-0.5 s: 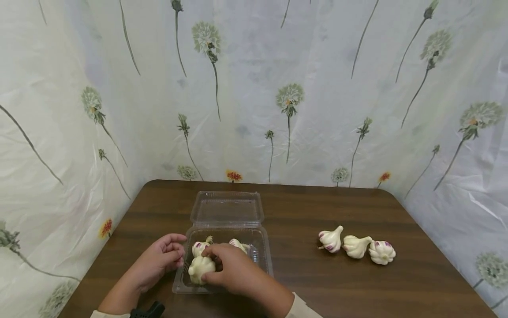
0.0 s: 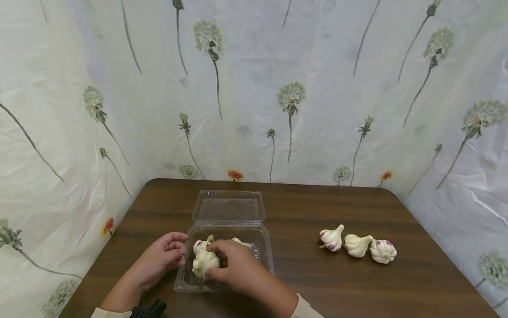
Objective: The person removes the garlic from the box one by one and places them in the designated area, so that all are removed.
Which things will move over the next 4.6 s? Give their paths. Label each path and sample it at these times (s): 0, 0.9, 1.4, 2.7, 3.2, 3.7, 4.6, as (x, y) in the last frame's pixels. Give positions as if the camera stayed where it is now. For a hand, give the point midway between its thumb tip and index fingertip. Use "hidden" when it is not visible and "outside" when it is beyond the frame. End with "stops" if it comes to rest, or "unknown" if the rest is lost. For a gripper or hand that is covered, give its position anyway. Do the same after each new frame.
white garlic bulb: (206, 264) (214, 260) (220, 258) (256, 245) (268, 244) (280, 244) (307, 250)
right hand: (217, 257) (225, 254) (232, 253) (267, 242) (280, 242) (292, 240) (317, 243)

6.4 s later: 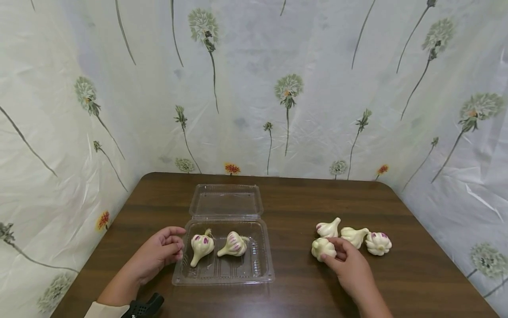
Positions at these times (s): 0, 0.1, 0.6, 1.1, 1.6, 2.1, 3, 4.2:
right hand: (330, 243) (332, 243) (334, 244) (336, 243) (339, 241) (341, 239) (337, 232) (297, 237)

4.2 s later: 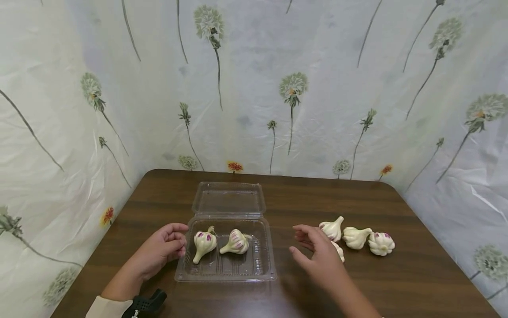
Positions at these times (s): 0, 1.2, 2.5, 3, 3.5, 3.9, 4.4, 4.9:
right hand: (300, 236) (270, 233) (253, 230) (250, 230) (247, 230) (244, 233) (242, 237) (244, 240)

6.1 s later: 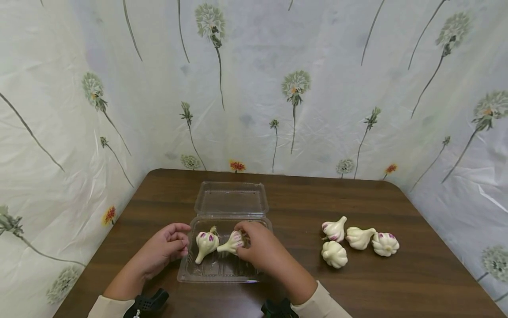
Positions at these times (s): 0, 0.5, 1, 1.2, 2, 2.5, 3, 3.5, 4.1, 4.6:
garlic bulb with pink stripes: (234, 243) (234, 239) (236, 237) (237, 238) (250, 235) (262, 235) (278, 234) (291, 234) (313, 235) (334, 238)
right hand: (246, 237) (245, 233) (249, 232) (250, 232) (263, 230) (275, 231) (290, 229) (304, 228) (325, 231) (344, 232)

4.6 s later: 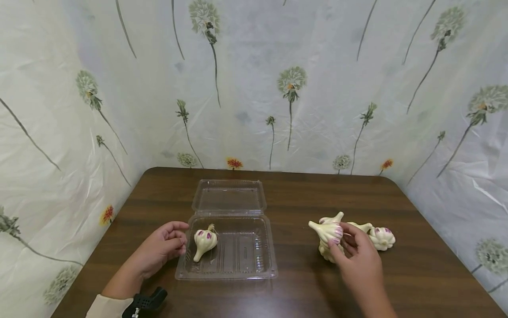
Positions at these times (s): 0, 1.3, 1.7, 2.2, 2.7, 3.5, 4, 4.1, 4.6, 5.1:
garlic bulb with pink stripes: (330, 233) (358, 244) (356, 249) (355, 251) (355, 251) (348, 248) stops
right hand: (340, 228) (367, 237) (366, 241) (365, 242) (364, 242) (363, 241) (365, 241) (365, 240) (368, 237) (360, 235)

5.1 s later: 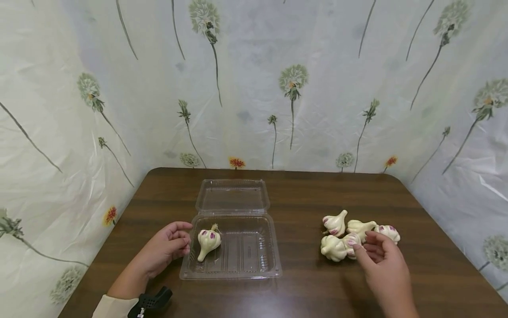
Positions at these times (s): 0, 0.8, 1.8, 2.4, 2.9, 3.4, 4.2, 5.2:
right hand: (364, 234) (322, 224) (253, 228) (233, 229) (227, 226) (222, 228) (219, 240) (220, 246)

